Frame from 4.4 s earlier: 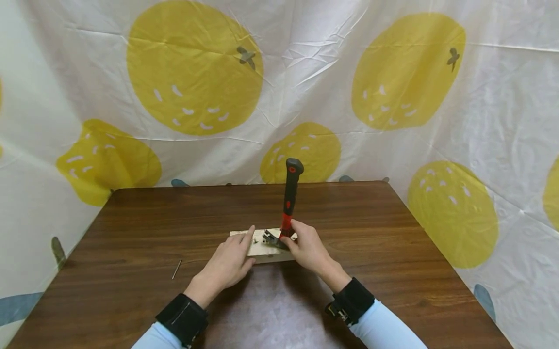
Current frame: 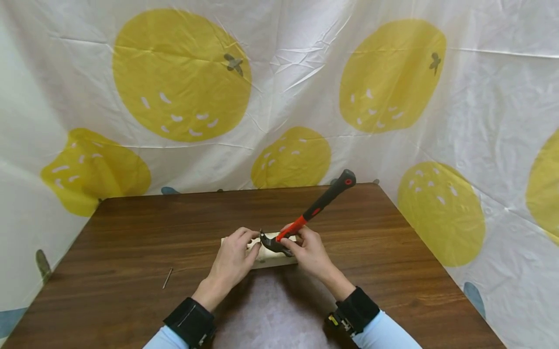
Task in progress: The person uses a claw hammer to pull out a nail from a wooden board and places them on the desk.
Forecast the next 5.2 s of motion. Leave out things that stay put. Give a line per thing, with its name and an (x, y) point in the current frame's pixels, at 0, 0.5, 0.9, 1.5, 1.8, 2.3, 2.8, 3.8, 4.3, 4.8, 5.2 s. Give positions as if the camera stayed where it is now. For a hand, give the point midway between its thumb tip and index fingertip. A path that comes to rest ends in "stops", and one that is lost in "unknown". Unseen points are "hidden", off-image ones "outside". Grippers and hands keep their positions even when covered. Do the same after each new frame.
metal nail: (261, 238) (259, 236) (257, 237) (251, 236) (244, 236) (230, 239) (215, 247) (186, 263) (183, 266) stops
left hand: (258, 235) (256, 236) (254, 235) (249, 235) (242, 237) (227, 239) (210, 245) (187, 260) (182, 264) (178, 265) (177, 265)

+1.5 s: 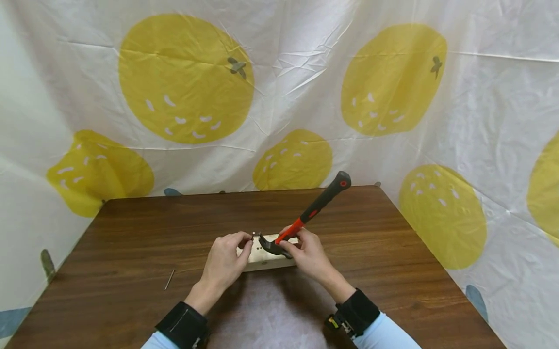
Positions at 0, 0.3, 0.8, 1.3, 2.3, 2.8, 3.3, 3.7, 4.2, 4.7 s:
metal nail: (253, 237) (246, 237) (232, 240) (217, 248) (189, 263) (186, 266) (184, 268) (182, 268) (180, 268) (177, 270)
left hand: (251, 236) (244, 238) (229, 240) (212, 245) (189, 261) (185, 264) stops

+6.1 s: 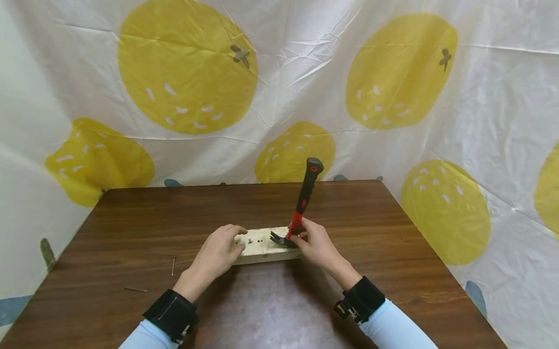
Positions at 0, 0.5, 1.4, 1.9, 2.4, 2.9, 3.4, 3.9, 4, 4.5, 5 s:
red and black claw hammer: (302, 203) (296, 203) (281, 202) (269, 202) (262, 203) (252, 203) (247, 202) (246, 202) (245, 201) (245, 201) (250, 201)
right hand: (285, 229) (283, 229) (274, 229) (269, 229) (264, 229) (262, 230) (259, 228) stops

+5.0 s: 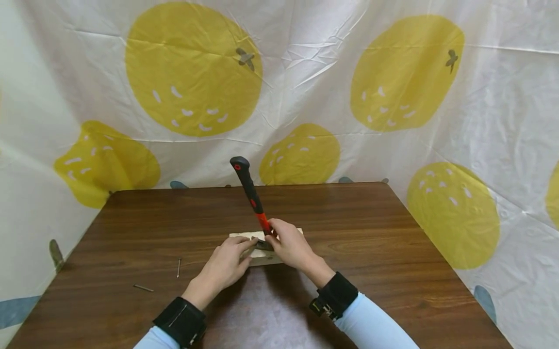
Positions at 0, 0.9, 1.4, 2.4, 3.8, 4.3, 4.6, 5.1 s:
red and black claw hammer: (255, 203) (267, 203) (269, 204) (275, 204) (289, 203) (294, 202) (300, 200) (308, 202)
right hand: (262, 230) (266, 231) (266, 232) (268, 233) (272, 230) (274, 228) (276, 226) (279, 224)

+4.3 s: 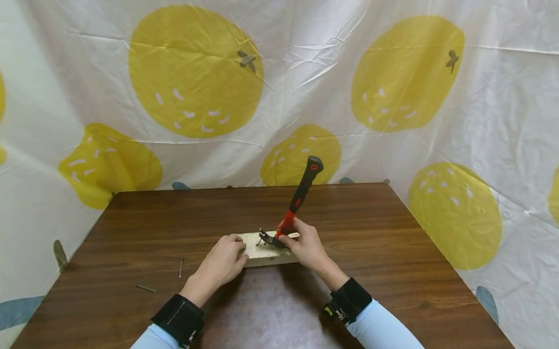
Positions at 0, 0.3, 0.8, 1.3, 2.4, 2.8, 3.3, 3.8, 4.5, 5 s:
red and black claw hammer: (295, 203) (302, 201) (309, 202) (311, 202) (309, 204) (306, 205) (304, 205) (305, 206) (309, 206) (312, 206)
metal nail: (259, 238) (261, 238) (264, 233) (264, 233) (261, 233) (259, 234) (257, 234) (242, 236) (222, 250) (206, 261)
left hand: (245, 247) (245, 246) (245, 248) (252, 234) (256, 235) (256, 235) (254, 234) (238, 236) (213, 250) (203, 259)

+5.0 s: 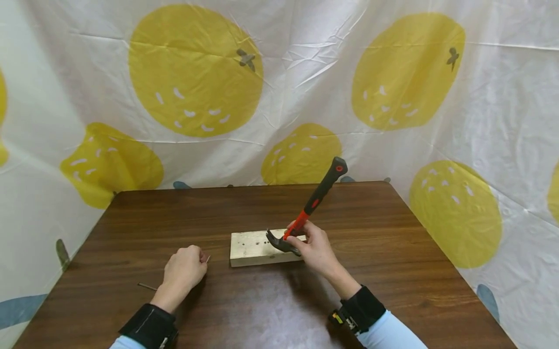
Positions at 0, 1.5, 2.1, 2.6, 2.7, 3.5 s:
red and black claw hammer: (312, 205) (308, 206) (305, 208) (300, 207) (297, 207) (290, 212)
metal nail: (207, 260) (187, 264) hidden hidden hidden (185, 271)
left hand: (204, 257) (184, 264) (195, 258) (223, 248) (229, 247) (264, 247)
right hand: (282, 229) (281, 231) (281, 233) (279, 234) (279, 235) (274, 241)

